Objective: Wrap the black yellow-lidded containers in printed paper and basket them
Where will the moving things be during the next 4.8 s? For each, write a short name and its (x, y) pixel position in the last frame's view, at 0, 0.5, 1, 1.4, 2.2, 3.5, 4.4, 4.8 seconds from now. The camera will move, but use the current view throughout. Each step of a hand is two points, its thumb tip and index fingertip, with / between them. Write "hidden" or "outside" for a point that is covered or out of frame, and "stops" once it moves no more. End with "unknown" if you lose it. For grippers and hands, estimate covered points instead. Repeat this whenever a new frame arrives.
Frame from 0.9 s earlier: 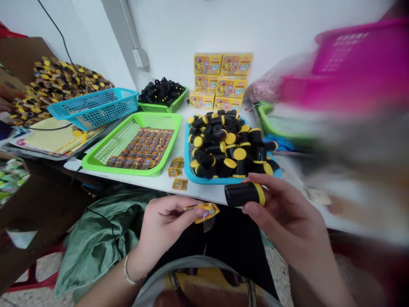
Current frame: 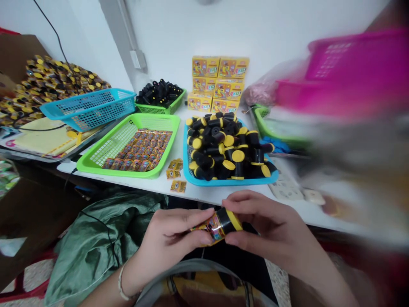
black container with yellow lid: (225, 223) (216, 229) (219, 236) (218, 225) (210, 209) (205, 247) (200, 246) (159, 163)
yellow printed paper sleeve: (211, 229) (208, 229) (213, 237) (213, 228) (208, 214) hidden hidden hidden
left hand: (212, 239)/(219, 210) (216, 246)/(198, 196) (219, 256)/(203, 212) (213, 240)/(226, 220) (217, 217)/(189, 181) (230, 290)/(230, 201) (230, 285)/(236, 202) (175, 167)/(170, 169)
right hand: (227, 238)/(225, 208) (221, 251)/(219, 219) (235, 266)/(227, 226) (226, 236)/(224, 216) (212, 229)/(211, 199) (222, 274)/(199, 257) (211, 280)/(193, 254) (224, 218)/(227, 197)

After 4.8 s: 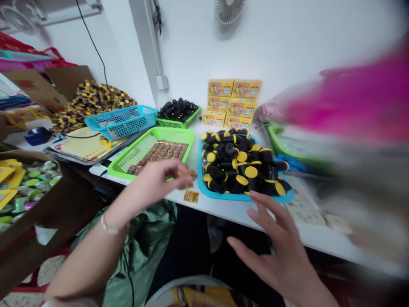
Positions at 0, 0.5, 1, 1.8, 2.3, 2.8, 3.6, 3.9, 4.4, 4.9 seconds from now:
black container with yellow lid: hidden hidden (218, 176) (250, 215) (251, 216) (241, 227) (238, 235) (224, 239) (222, 243) (220, 230)
yellow printed paper sleeve: (191, 196) (191, 196) (191, 199) (218, 227) (228, 236) (217, 232) (224, 243) (215, 240) (219, 250) (217, 237)
left hand: (193, 178)/(188, 179) (178, 160)/(176, 157) (188, 213)/(202, 206) (219, 229)/(208, 223) (219, 238)/(209, 201) (208, 232)/(189, 202) (216, 257)/(197, 208) (223, 258)/(196, 195) (228, 251)/(191, 181) (228, 243)/(187, 184)
right hand: (238, 231)/(241, 210) (240, 182)/(238, 172) (218, 180)/(219, 172) (247, 226)/(260, 209) (251, 223)/(256, 196) (244, 236)/(246, 210) (238, 239)/(234, 217) (224, 261)/(233, 231) (237, 249)/(219, 228) (220, 235)/(225, 221)

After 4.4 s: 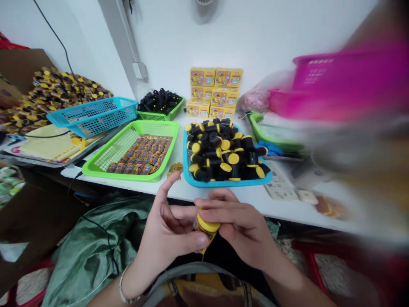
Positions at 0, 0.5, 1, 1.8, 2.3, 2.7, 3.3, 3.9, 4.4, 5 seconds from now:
black container with yellow lid: (206, 228) (204, 215) (201, 229) (197, 235) (194, 232) (190, 239) (142, 150) hidden hidden hidden
yellow printed paper sleeve: (203, 235) (200, 224) (195, 239) hidden hidden hidden hidden hidden hidden hidden
black container with yellow lid: hidden hidden hidden hidden hidden hidden hidden (199, 170) (230, 177) (222, 203)
yellow printed paper sleeve: (173, 177) (173, 177) (173, 177) (173, 177) (173, 177) (173, 177) (173, 177) (173, 178) (184, 197) (183, 196)
left hand: (211, 234)/(174, 173) (211, 227)/(170, 175) (225, 266)/(221, 194) (222, 265)/(216, 182) (216, 261)/(206, 183) (220, 279)/(217, 189) (152, 150)/(149, 151) (183, 193)/(182, 186) (176, 205)/(183, 197) (173, 196)/(179, 203)
right hand: (219, 231)/(200, 214) (205, 221)/(208, 207) (202, 246)/(196, 222) (211, 255)/(197, 239) (207, 248)/(190, 239) (208, 250)/(185, 243) (234, 174)/(230, 166) (193, 173)/(195, 171) (225, 182)/(231, 170) (220, 208)/(224, 196)

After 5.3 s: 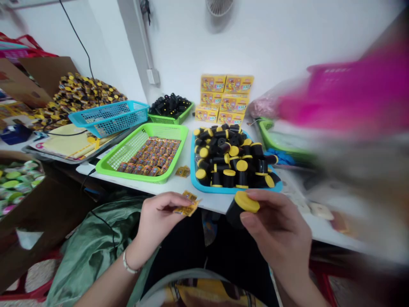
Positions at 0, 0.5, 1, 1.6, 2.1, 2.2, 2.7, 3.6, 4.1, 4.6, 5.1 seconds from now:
black container with yellow lid: (242, 210) (228, 205) (221, 209) (223, 210) (219, 215) (218, 217) (210, 234) (197, 218) (199, 232) (199, 239) (195, 234)
yellow printed paper sleeve: (187, 206) (210, 220) (203, 220) (205, 221) (214, 227) (214, 227) (205, 238) hidden hidden hidden hidden
left hand: (189, 204)/(190, 205) (199, 218)/(211, 190) (198, 220)/(210, 189) (198, 226)/(202, 185) (209, 235)/(221, 204) (210, 237)/(223, 205) (214, 255)/(182, 172) (221, 235)/(212, 180) (222, 246)/(197, 174) (233, 266)/(203, 173) (221, 263)/(208, 175)
right hand: (237, 209)/(249, 196) (234, 196)/(240, 202) (219, 209)/(232, 209) (227, 195)/(242, 214) (221, 203)/(236, 219) (220, 208)/(238, 222) (216, 240)/(222, 243) (206, 230)/(195, 218) (207, 248)/(196, 235) unknown

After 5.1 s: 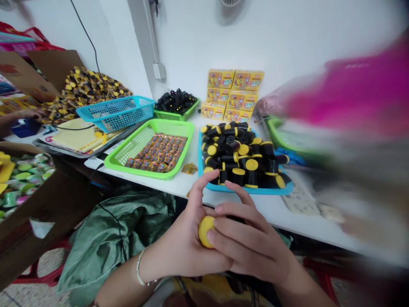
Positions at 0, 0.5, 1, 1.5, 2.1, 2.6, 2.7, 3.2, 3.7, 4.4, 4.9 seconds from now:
black container with yellow lid: (208, 232) (209, 225) (148, 150) hidden hidden hidden hidden hidden hidden hidden hidden
black container with yellow lid: hidden hidden hidden hidden (222, 164) (240, 188) (240, 194) (231, 203) (222, 215) (217, 206) (215, 205)
yellow printed paper sleeve: (195, 197) (195, 197) (195, 197) (195, 197) (194, 193) (213, 207) (219, 211) (210, 209) (207, 221) (213, 208) (210, 209)
left hand: (235, 262)/(220, 173) (234, 251)/(225, 183) (159, 150)/(156, 149) (186, 173)/(185, 174) (193, 195)/(196, 192) (210, 209)/(217, 215) (211, 211)/(221, 215) (207, 208)/(213, 182) (219, 229)/(213, 181) (211, 218)/(205, 194) (215, 216)/(174, 178)
right hand: (229, 249)/(207, 244) (220, 236)/(206, 231) (249, 204)/(244, 199) (217, 170)/(208, 163) (222, 170)/(221, 154) (238, 193)/(244, 172) (238, 197)/(243, 177) (231, 208)/(231, 185) (219, 228)/(229, 206) (220, 216)/(219, 197) (220, 216)/(223, 194)

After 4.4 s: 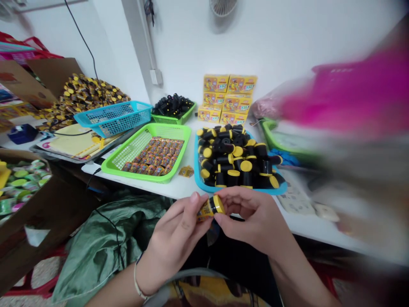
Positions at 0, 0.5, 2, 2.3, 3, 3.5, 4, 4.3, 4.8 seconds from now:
black container with yellow lid: (211, 207) (209, 206) (202, 227) (202, 233) (200, 242) (158, 162) hidden hidden hidden
yellow printed paper sleeve: (186, 171) (186, 171) (186, 171) (186, 171) (186, 171) (186, 171) (186, 171) (186, 171) (183, 192)
left hand: (206, 219)/(195, 195) (210, 217)/(167, 181) (233, 266)/(216, 182) (228, 254)/(204, 185) (239, 279)/(255, 222) (167, 167)/(163, 163) (154, 155)/(153, 150) (191, 188)/(195, 184) (178, 206)/(195, 196)
right hand: (214, 217)/(213, 198) (213, 216)/(216, 195) (216, 247)/(203, 236) (217, 250)/(201, 241) (214, 271)/(198, 251) (218, 210)/(220, 193) (227, 170)/(221, 162) (223, 153)/(220, 142) (242, 189)/(247, 171)

